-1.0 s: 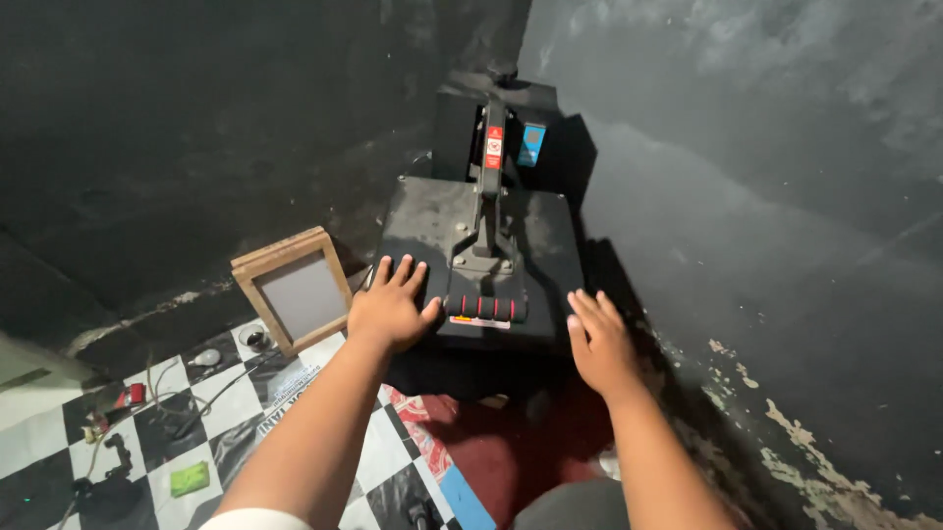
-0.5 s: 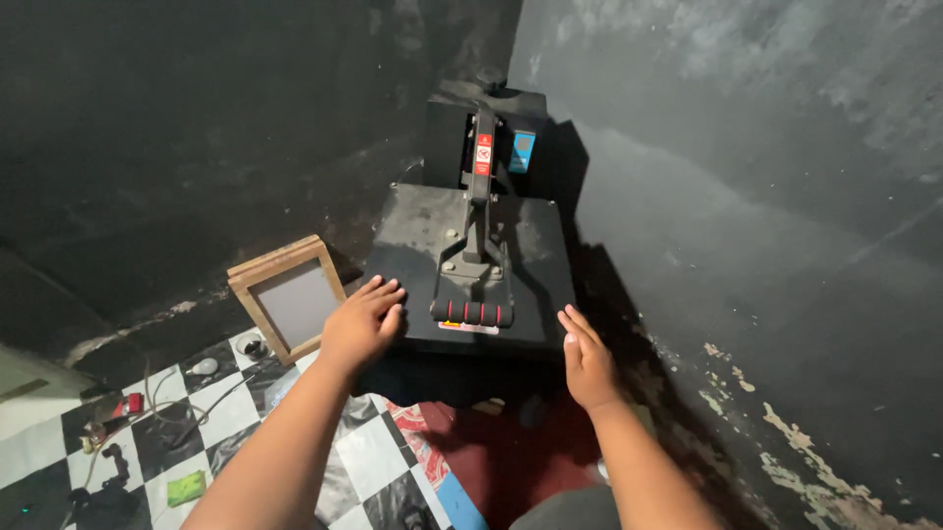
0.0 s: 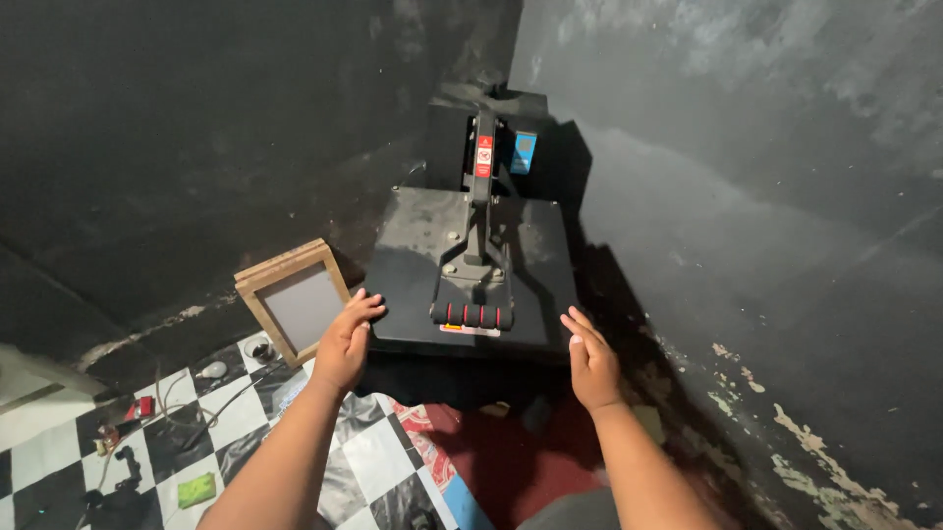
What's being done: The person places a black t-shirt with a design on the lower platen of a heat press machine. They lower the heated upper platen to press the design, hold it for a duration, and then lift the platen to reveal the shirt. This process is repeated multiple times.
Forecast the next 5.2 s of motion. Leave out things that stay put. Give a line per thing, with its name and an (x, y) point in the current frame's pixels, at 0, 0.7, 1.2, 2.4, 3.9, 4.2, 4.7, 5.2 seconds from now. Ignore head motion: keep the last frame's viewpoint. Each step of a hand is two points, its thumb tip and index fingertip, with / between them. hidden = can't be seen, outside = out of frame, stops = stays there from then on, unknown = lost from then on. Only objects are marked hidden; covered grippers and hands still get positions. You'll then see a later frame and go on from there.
black heat press upper platen with handle: (470, 272) (470, 272) (469, 271) (482, 216) (491, 185) stops
left hand: (364, 324)/(383, 311) (364, 326)/(385, 312) (364, 325)/(385, 311) (359, 218)/(381, 215) (411, 280)/(404, 260) (438, 318)/(427, 290) (438, 322)/(427, 295) (436, 331)/(426, 304)
right hand: (577, 338)/(560, 316) (579, 338)/(561, 317) (578, 337)/(561, 317) (610, 234)/(587, 229) (537, 297)/(546, 291) (512, 325)/(525, 300) (515, 329)/(524, 305) (519, 337)/(526, 312)

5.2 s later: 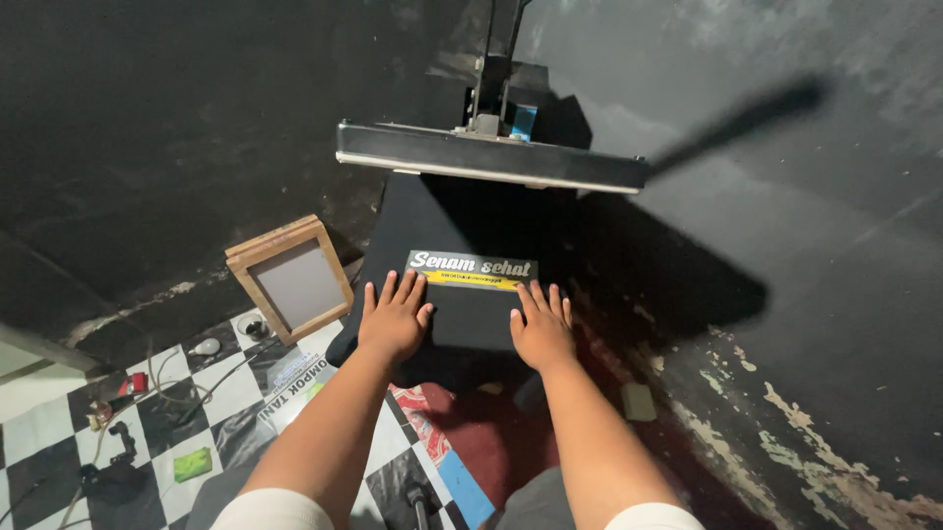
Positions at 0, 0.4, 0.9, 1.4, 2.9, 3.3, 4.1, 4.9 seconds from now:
left hand: (430, 304)/(421, 278) (428, 304)/(420, 278) (430, 304)/(422, 277) (429, 304)/(421, 276) (398, 314)/(400, 279) (398, 317)/(399, 280) (408, 322)/(402, 279) (400, 321)/(399, 292)
right hand: (514, 311)/(521, 286) (513, 311)/(520, 286) (514, 312)/(523, 284) (513, 313)/(522, 286) (528, 325)/(532, 290) (529, 329)/(532, 293) (517, 329)/(520, 289) (523, 333)/(525, 304)

